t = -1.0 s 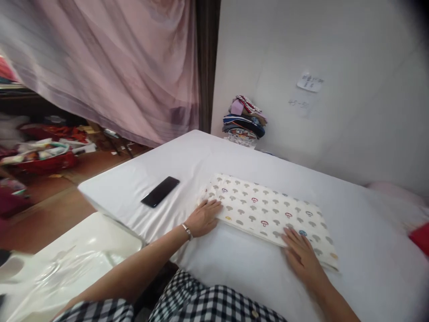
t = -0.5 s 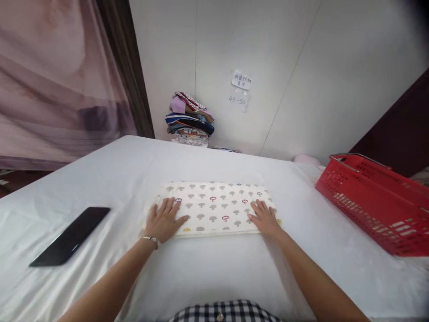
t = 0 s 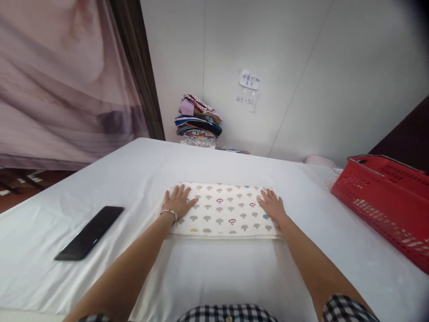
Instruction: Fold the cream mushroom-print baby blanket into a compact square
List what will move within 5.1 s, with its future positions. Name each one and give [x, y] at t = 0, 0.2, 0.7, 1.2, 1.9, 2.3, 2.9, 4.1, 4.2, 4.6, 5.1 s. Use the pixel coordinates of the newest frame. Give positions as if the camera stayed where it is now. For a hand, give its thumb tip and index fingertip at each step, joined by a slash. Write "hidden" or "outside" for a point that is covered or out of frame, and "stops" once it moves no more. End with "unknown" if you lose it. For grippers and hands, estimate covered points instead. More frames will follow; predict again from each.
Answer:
cream mushroom-print baby blanket: [224, 210] [224, 210] [224, 210] [224, 210] [224, 210] [224, 210] [223, 220] stops
left hand: [196, 199]/[189, 189] [196, 198]/[189, 188] [200, 194]/[192, 184] [215, 201]/[210, 189] [198, 206]/[192, 194] [195, 206]/[189, 195] [199, 237]/[200, 226] [198, 233]/[201, 226] [198, 233]/[200, 223] [190, 230]/[193, 221] [174, 232]/[185, 223]

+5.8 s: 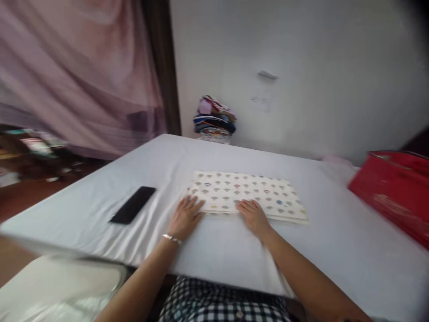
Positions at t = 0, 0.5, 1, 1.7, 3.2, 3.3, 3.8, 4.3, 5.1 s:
left hand: [202, 214]/[204, 202] [201, 209]/[205, 200] [203, 210]/[206, 200] [204, 210]/[205, 200] [204, 210]/[206, 200] [204, 210]/[206, 200] [198, 213]/[202, 202] [211, 186]/[208, 179] unknown
right hand: [246, 212]/[236, 208] [294, 216]/[282, 204] [308, 218]/[294, 204] [308, 210]/[311, 218] [305, 211]/[308, 211] [305, 212]/[308, 211] [304, 212]/[306, 210] [278, 193]/[282, 186] [231, 185]/[232, 177]

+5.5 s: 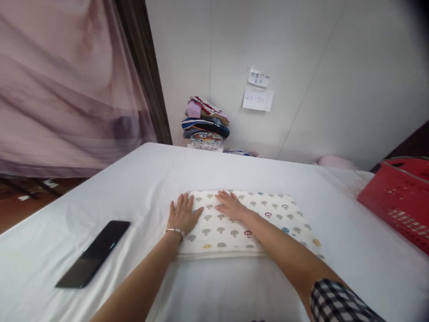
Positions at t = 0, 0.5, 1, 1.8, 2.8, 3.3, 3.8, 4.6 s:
cream mushroom-print baby blanket: [241, 223] [241, 223] [241, 223] [241, 223] [240, 236] [243, 220] [243, 220] [236, 219]

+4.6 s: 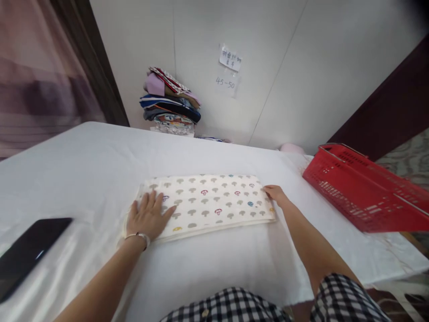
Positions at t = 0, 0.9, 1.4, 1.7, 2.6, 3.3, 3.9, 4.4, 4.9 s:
right hand: [263, 188]/[263, 189] [264, 196]/[265, 193] [269, 203]/[269, 201] [271, 207]/[270, 202] [273, 217]/[272, 210] [276, 216]/[273, 210] [277, 220]/[271, 220] [272, 220]/[269, 214] [271, 215]/[268, 213]

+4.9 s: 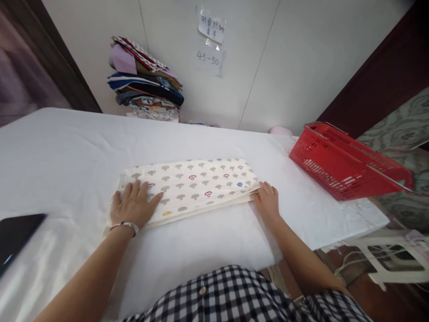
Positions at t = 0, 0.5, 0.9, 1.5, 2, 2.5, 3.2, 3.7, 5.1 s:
right hand: [258, 194]/[256, 192] [262, 196]/[259, 196] [262, 199]/[259, 198] [266, 197]/[263, 195] [258, 201]/[253, 198] [249, 200]/[245, 202] [229, 203]/[226, 203] [214, 207]/[215, 209] [184, 217]/[184, 215]

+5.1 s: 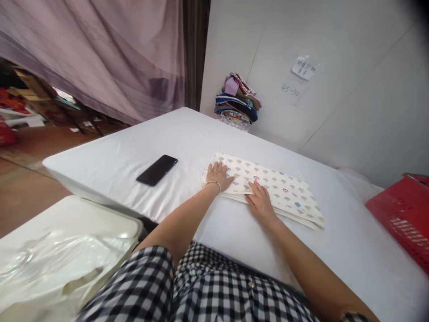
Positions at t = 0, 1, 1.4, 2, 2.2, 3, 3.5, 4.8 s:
right hand: [247, 198]/[244, 199] [242, 199]/[241, 199] [232, 194]/[230, 195] [225, 194]/[223, 196] [228, 199]/[224, 196] [300, 222]/[296, 211] [327, 215]/[323, 222] [312, 208]/[318, 206]

